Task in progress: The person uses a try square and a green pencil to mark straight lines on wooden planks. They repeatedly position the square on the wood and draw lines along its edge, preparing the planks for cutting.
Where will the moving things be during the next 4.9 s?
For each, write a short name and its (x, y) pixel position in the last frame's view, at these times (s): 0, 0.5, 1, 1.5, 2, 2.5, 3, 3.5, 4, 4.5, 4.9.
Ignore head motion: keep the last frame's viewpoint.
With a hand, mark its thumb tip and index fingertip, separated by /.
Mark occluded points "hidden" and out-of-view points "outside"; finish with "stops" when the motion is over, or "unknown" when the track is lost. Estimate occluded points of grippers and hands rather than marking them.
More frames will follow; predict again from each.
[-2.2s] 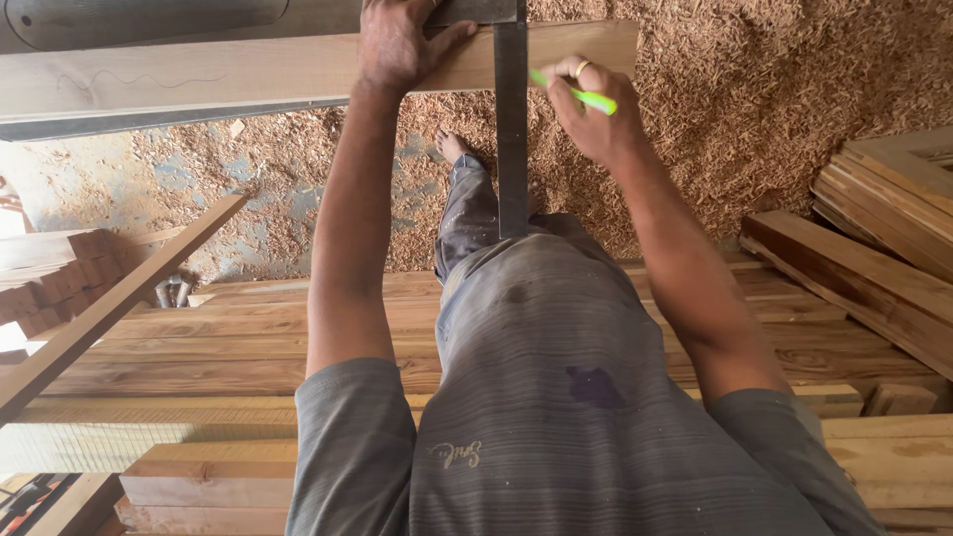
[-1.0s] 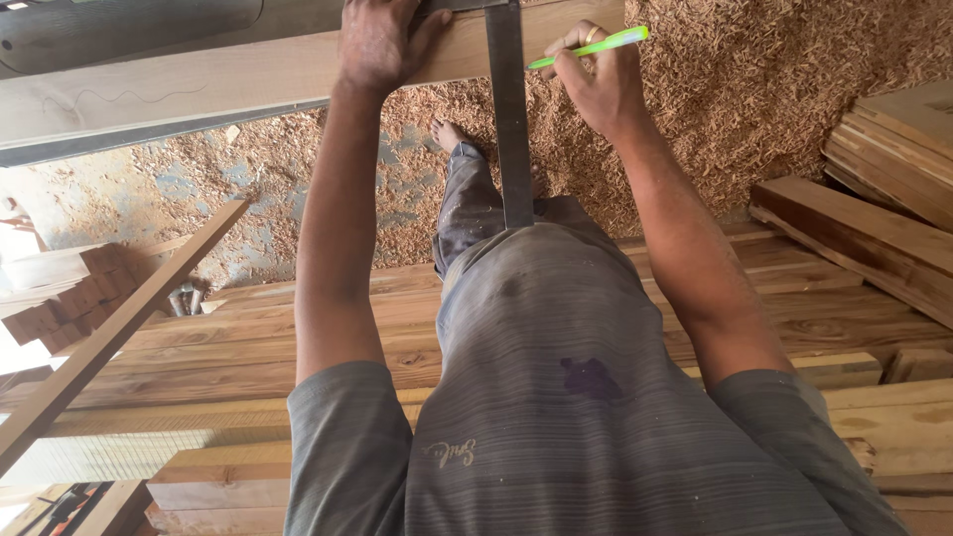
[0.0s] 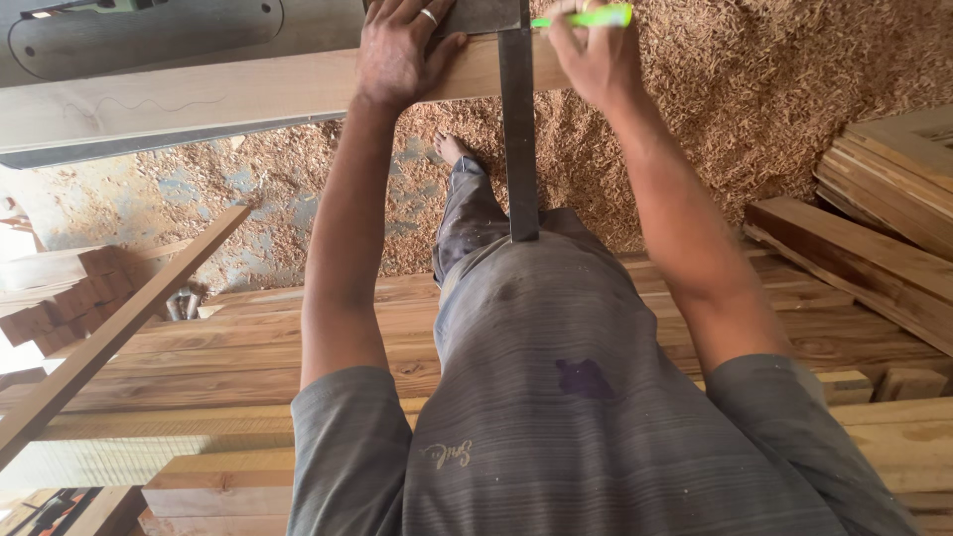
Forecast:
metal try square: (517, 98) (520, 95) (559, 96) (562, 93) (562, 94) (565, 93) (567, 96) (585, 89) stops
green pencil: (584, 19) (639, 66) (643, 67) (642, 64) (634, 63) (625, 86) (650, 84) (656, 80) (651, 66) (645, 59) (654, 105)
left hand: (457, 34)/outside (463, 33)/outside (505, 32)/outside (505, 29)/outside (506, 29)/outside (507, 29)/outside (508, 27)/outside (529, 25)/outside stops
right hand: (561, 1)/(556, 8) (619, 55)/(610, 62) (627, 59)/(616, 57) (627, 55)/(614, 55) (617, 51)/(606, 48) (607, 73)/(602, 72) (639, 73)/(627, 70) (645, 68)/(631, 67) (638, 53)/(627, 55) (627, 44)/(627, 40) (636, 94)/(628, 92)

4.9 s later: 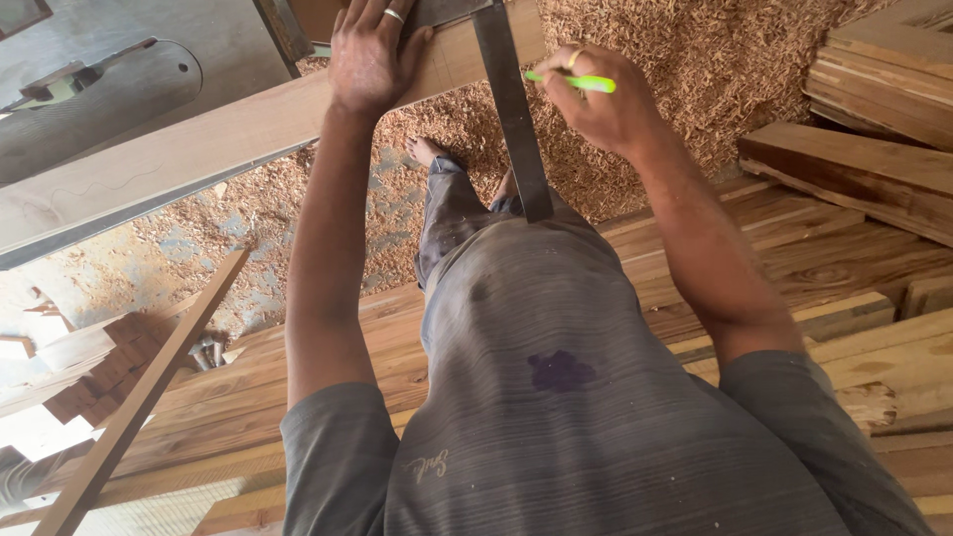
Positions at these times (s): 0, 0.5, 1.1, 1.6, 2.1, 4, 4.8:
metal try square: (505, 77) (464, 19) outside (310, 1) (371, 55) hidden (439, 76)
green pencil: (573, 82) (598, 43) outside outside outside (481, 23) (513, 24)
long pale wooden plank: (250, 124) (209, 148) (151, 176) (181, 165) (209, 178) (222, 151) (222, 151)
left hand: (425, 33)/outside outside outside/(167, 44) outside/(189, 32) (288, 39)/(240, 39) unknown
right hand: (551, 75)/(545, 74) (559, 40)/(574, 13) (509, 71)/outside (494, 4)/outside (512, 32)/outside (467, 17)/(457, 7) (495, 13)/(486, 23)

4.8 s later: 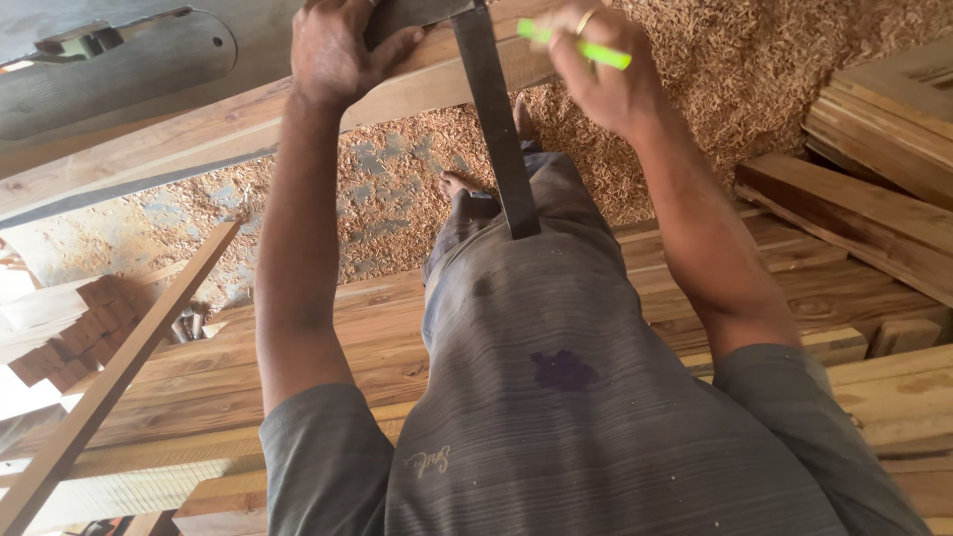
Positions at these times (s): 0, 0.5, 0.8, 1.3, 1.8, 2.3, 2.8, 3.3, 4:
metal try square: (488, 83) (530, 75) (538, 74) (540, 71) (542, 69) (543, 71) (534, 49) (349, 36) outside
green pencil: (575, 45) (630, 14) (619, 23) (610, 25) (598, 27) (594, 26) (645, 27) outside (112, 125)
left hand: (416, 35)/outside (459, 20)/outside (460, 18)/outside (463, 17)/outside (462, 19)/outside (463, 18)/outside (468, 12)/outside (264, 121)/(253, 129) (114, 331)/(118, 306)
right hand: (560, 32)/(546, 39) outside/(588, 9) outside/(580, 3) (596, 9)/(580, 13) (583, 15)/(579, 10) (579, 19)/(566, 6) (621, 7)/outside outside (120, 173)/(82, 118)

